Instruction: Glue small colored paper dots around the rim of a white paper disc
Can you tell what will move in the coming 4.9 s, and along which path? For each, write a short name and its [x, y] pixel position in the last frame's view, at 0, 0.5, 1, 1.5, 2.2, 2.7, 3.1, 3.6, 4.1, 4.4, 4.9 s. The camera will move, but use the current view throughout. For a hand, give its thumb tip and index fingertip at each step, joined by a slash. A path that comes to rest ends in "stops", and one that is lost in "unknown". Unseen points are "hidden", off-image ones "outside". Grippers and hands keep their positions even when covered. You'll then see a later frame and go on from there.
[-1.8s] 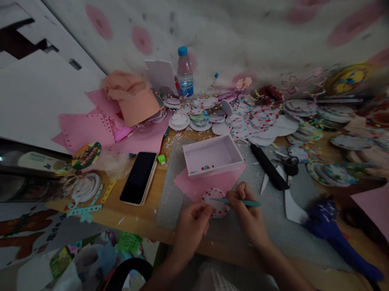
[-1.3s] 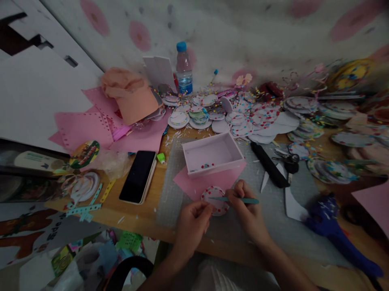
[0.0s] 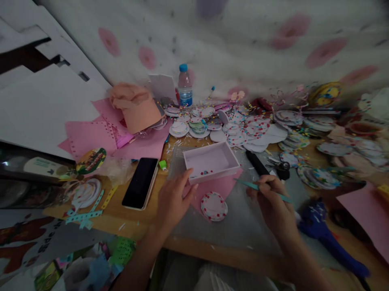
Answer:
teal tweezers: [263, 189] [242, 182] [226, 178] [239, 173] [238, 180] [230, 179] [226, 177] [230, 176] [254, 195] [249, 218] [256, 224]
left hand: [195, 186]/[193, 174] [191, 187]/[196, 181] [193, 187]/[197, 182] [192, 184]/[196, 179] [193, 186]/[197, 180] [193, 187]/[198, 182] [193, 187]/[197, 182] [193, 187]/[198, 181] [203, 191]/[203, 181] [207, 208]/[211, 209] [210, 219]/[215, 222]
right hand: [259, 185]/[259, 185] [237, 183]/[231, 179] [218, 176]/[213, 176] [233, 174]/[228, 173] [233, 180]/[229, 178] [224, 178]/[221, 179] [220, 175]/[216, 175] [225, 174]/[222, 174] [248, 195]/[245, 195] [247, 220]/[244, 221] [254, 223]/[253, 221]

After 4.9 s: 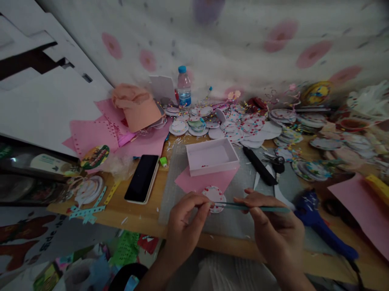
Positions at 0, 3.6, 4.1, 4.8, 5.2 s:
teal tweezers: [250, 207] [208, 220] [209, 219] [202, 233] [198, 230]
blue hot glue gun: [316, 221] hidden [262, 215] hidden hidden
left hand: [208, 204]/[213, 208] [211, 219]/[197, 238] [210, 219]/[198, 238] [207, 218]/[196, 238] [199, 204]/[200, 228]

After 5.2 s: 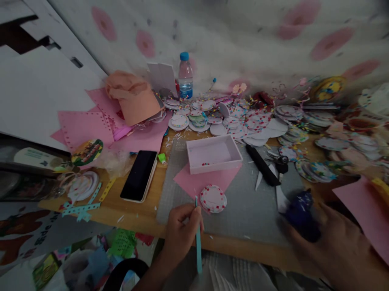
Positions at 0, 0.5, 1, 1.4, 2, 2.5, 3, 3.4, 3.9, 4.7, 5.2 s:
teal tweezers: [198, 234] [221, 236] [231, 216] [244, 199] [237, 199] [235, 200] [235, 200] [237, 199] [234, 201] [251, 189] [243, 189]
left hand: [199, 206]/[200, 232] [214, 211]/[211, 233] [209, 200]/[212, 220] [213, 199]/[219, 206] [212, 197]/[216, 208] [212, 197]/[217, 210] [212, 196]/[217, 209] [212, 196]/[217, 208] [213, 197]/[219, 208] [210, 194]/[216, 210] [150, 171]/[135, 159]

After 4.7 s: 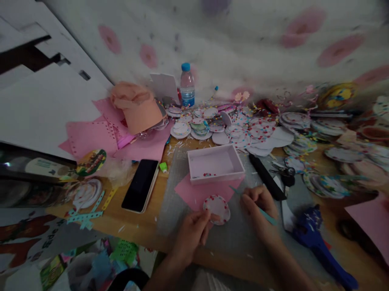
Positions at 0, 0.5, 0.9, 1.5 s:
teal tweezers: [254, 205] [246, 203] [248, 207] [248, 207]
left hand: [210, 209]/[217, 225] [151, 181]/[137, 168] [151, 178]/[136, 167] [104, 187]/[121, 184]
right hand: [244, 198]/[254, 205] [245, 214]/[248, 204] [211, 236]/[205, 234] [135, 201]/[148, 187]

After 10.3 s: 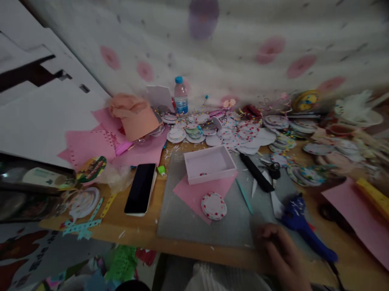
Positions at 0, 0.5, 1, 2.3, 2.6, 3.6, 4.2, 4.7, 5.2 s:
teal tweezers: [244, 196] [244, 195] [243, 193] [220, 169] [217, 174] [236, 169] [252, 224] [257, 234] [260, 235]
right hand: [266, 238]/[265, 239] [246, 206]/[245, 202] [248, 204]/[243, 202] [215, 173]/[214, 170] [212, 176]/[209, 176] [229, 171]/[228, 169] [243, 223]/[241, 220] [251, 232]/[252, 223] [251, 233]/[256, 231]

